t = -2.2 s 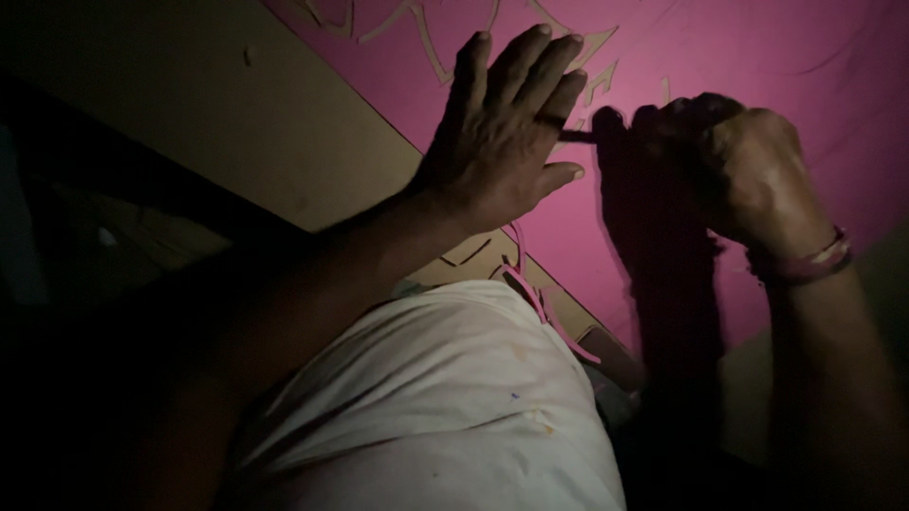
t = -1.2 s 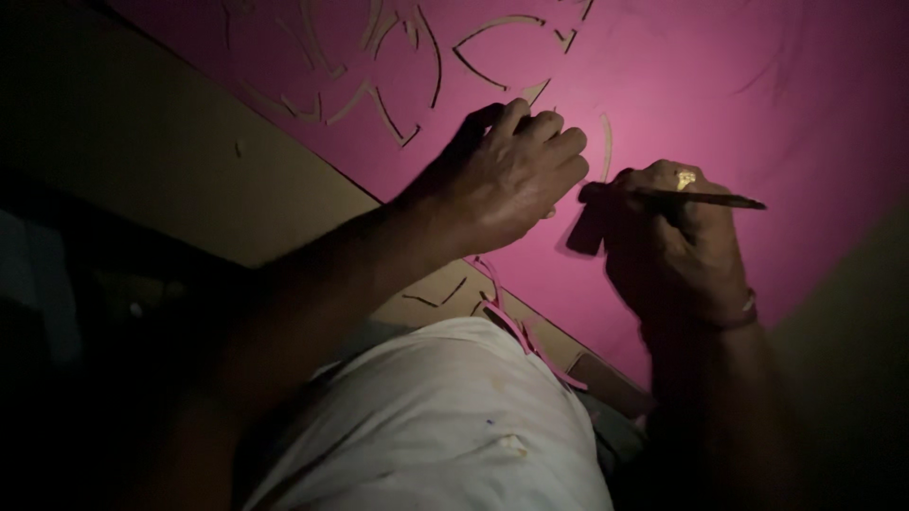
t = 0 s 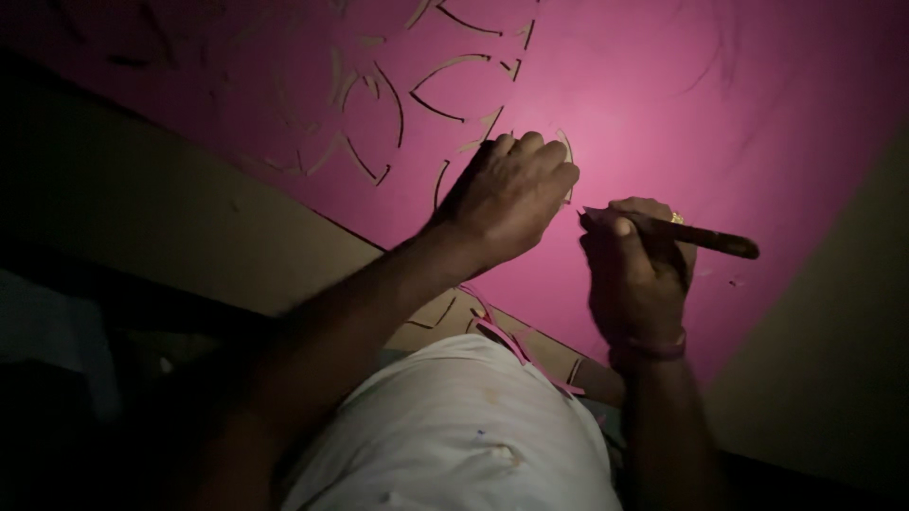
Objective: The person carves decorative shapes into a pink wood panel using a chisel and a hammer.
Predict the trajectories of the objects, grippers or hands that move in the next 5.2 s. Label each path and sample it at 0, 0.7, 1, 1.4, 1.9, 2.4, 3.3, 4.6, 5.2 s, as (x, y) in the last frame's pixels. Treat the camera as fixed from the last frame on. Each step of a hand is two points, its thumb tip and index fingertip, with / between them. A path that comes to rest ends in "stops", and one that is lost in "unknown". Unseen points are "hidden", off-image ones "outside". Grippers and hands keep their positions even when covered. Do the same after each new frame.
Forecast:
wooden-handled carving knife: (668, 230) (678, 227) (682, 224) (682, 222) (682, 221) (685, 221) (692, 219) (663, 214) (641, 186)
left hand: (552, 190)/(560, 189) (546, 195)/(561, 198) (540, 206)/(563, 203) (555, 212)/(557, 211) (540, 236)/(548, 226) (532, 191)/(555, 167) (519, 217)/(543, 198) (528, 248)/(527, 177) (528, 246)/(517, 173)
right hand: (614, 218)/(609, 210) (623, 214)/(617, 206) (628, 211)/(623, 200) (626, 209)/(620, 203) (630, 209)/(624, 203) (626, 210)/(620, 203) (625, 207)/(631, 199) (607, 205)/(607, 198) (594, 195)/(587, 186)

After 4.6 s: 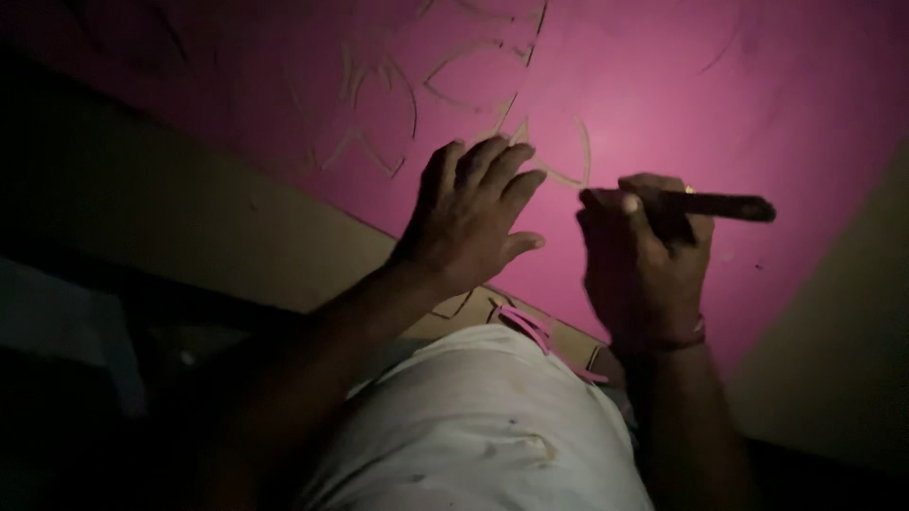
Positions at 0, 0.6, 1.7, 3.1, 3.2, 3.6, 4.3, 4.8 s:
wooden-handled carving knife: (682, 203) (658, 173) (750, 273) (795, 176) (807, 160) (710, 184) (573, 285) (606, 282)
large pink carved panel: (494, 91) (494, 91) (481, 76) (565, 31) (584, 40) stops
left hand: (540, 243)/(537, 170) (541, 241)/(527, 166) (227, 62)/outside (615, 280)/(648, 218) (626, 286)/(660, 228) (627, 288)/(658, 243) (574, 272)/(625, 268) (617, 201)/(635, 183)
right hand: (622, 196)/(621, 188) (608, 185)/(601, 176) (689, 257)/(682, 251) (729, 157)/(740, 155) (734, 143)/(736, 151) (650, 217)/(669, 157) (551, 298)/(554, 280) (585, 292)/(599, 278)

